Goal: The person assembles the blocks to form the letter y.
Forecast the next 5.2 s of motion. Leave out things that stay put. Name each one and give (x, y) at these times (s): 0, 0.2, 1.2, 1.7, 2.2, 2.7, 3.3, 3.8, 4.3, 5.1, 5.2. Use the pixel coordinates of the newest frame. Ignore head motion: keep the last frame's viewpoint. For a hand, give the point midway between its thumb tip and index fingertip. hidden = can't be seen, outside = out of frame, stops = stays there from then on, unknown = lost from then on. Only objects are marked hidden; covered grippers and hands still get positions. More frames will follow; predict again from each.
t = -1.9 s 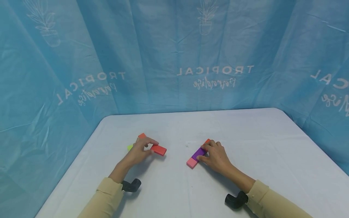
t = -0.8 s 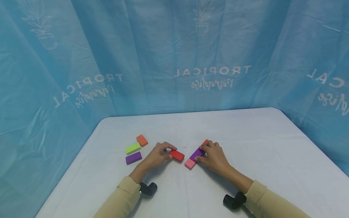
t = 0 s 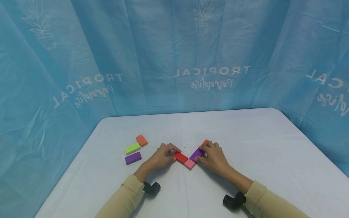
left hand: (174, 155) (174, 155) (174, 153) (175, 154) (175, 152) (176, 152) (177, 151) (166, 149) (149, 149) (132, 153) (131, 153)

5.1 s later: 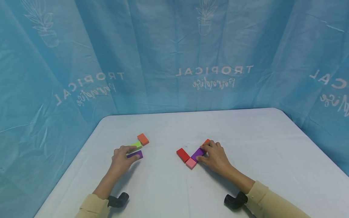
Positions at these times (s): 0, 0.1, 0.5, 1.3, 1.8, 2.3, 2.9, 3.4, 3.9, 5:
purple block: (136, 155) (136, 155) (135, 155) (139, 154) (149, 151) (161, 148) (170, 147) stops
left hand: (134, 151) (133, 152) (131, 155) (134, 154) (145, 150) (157, 147) (166, 146) stops

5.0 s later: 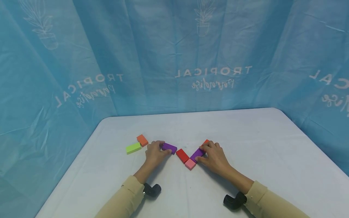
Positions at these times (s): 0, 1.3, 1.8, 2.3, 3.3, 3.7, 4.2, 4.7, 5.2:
left hand: (164, 146) (169, 142) (170, 143) (164, 141) (129, 143) (128, 144) (129, 147) (128, 147) (131, 145)

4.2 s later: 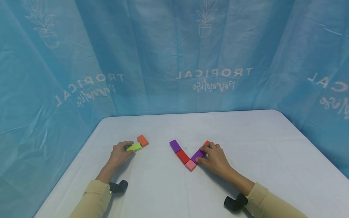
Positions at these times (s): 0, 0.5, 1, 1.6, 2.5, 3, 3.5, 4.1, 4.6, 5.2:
lime green block: (134, 147) (133, 148) (136, 146) (148, 153) (167, 167) (172, 172) (177, 175) stops
left hand: (130, 147) (129, 147) (132, 145) (143, 153) (163, 167) (169, 172) (173, 175) (174, 176) (171, 172) (169, 173)

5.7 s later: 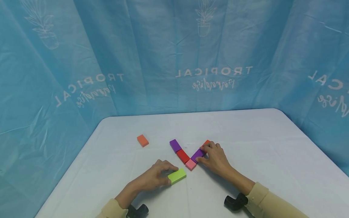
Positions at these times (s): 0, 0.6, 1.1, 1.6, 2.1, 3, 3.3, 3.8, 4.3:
left hand: (171, 175) (175, 175) (177, 174) (179, 174) (171, 163) (142, 139) (139, 138) stops

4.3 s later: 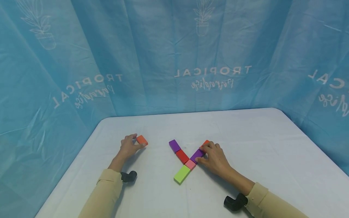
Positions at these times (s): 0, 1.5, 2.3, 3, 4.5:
orange block: (142, 140) (144, 141) (156, 151) (161, 168) (166, 192)
left hand: (137, 139) (140, 140) (153, 151) (158, 167) (164, 189)

